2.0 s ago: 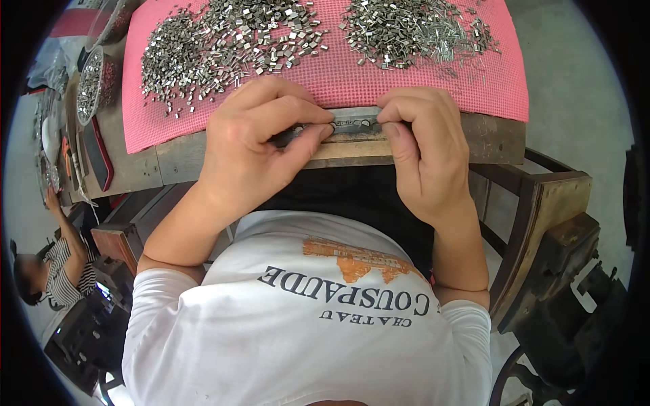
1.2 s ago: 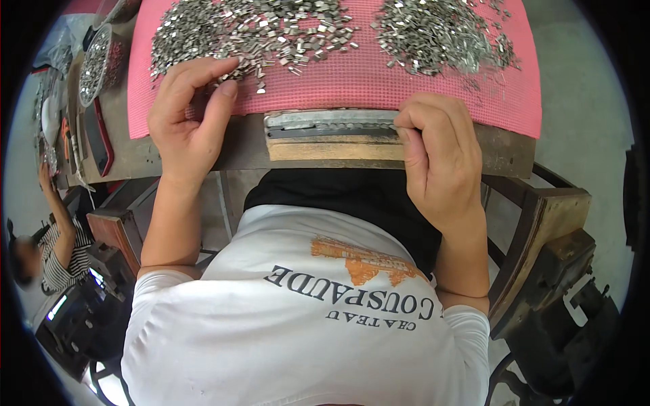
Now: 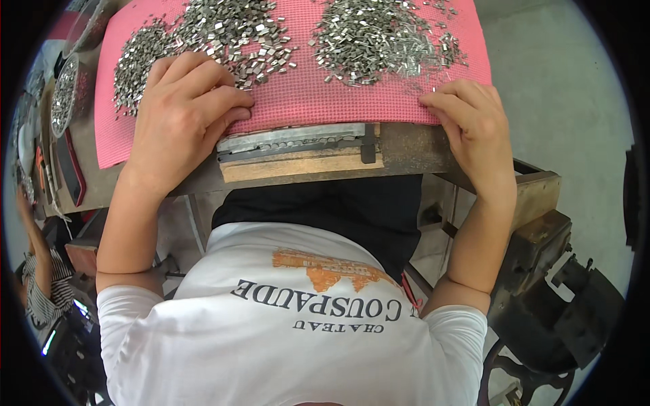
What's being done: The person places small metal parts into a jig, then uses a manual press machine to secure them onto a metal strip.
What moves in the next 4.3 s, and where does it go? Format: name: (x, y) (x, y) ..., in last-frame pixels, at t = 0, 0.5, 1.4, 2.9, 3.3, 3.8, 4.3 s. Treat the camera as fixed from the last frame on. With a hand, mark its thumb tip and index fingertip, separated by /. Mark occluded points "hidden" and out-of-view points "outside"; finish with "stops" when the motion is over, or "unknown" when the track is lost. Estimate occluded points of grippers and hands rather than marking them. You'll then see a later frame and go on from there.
left hand: (235, 112)/(236, 101) (270, 129)/(272, 122) (290, 136)/(292, 130) (234, 97)/(239, 88) (239, 91)/(234, 82) (249, 92)/(246, 87) (299, 133)/(302, 126)
right hand: (437, 109)/(429, 100) (423, 123)/(423, 115) (353, 134)/(353, 127) (453, 112)/(460, 101) (430, 105)/(435, 107) (407, 104)/(413, 105) (346, 140)/(347, 134)

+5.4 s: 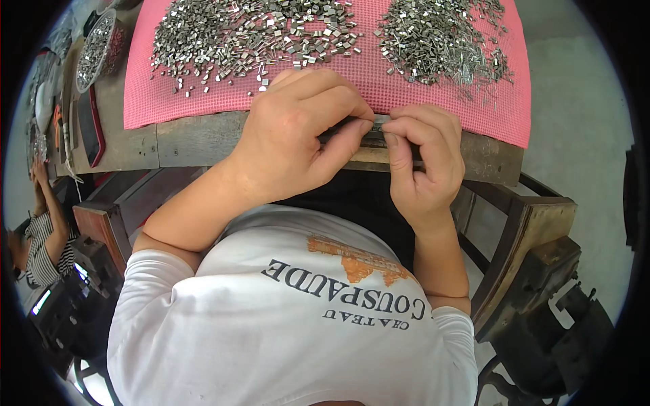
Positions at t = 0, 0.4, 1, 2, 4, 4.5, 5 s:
long metal jig with strip: (376, 130) (376, 130) (355, 121) (489, 238) hidden (551, 249) (540, 266)
dark spoked press handwheel: (513, 391) (513, 391) (513, 391) (513, 391) hidden (502, 371) hidden
left hand: (357, 126)/(361, 118) (355, 128)/(367, 122) (335, 135)/(381, 89) (474, 223)/(527, 240) (527, 238)/(557, 215) (533, 264)/(577, 231) (531, 271)/(540, 226)
right hand: (384, 132)/(387, 126) (389, 139)/(392, 110) (412, 148)/(425, 122) (463, 267)/(470, 220) unknown

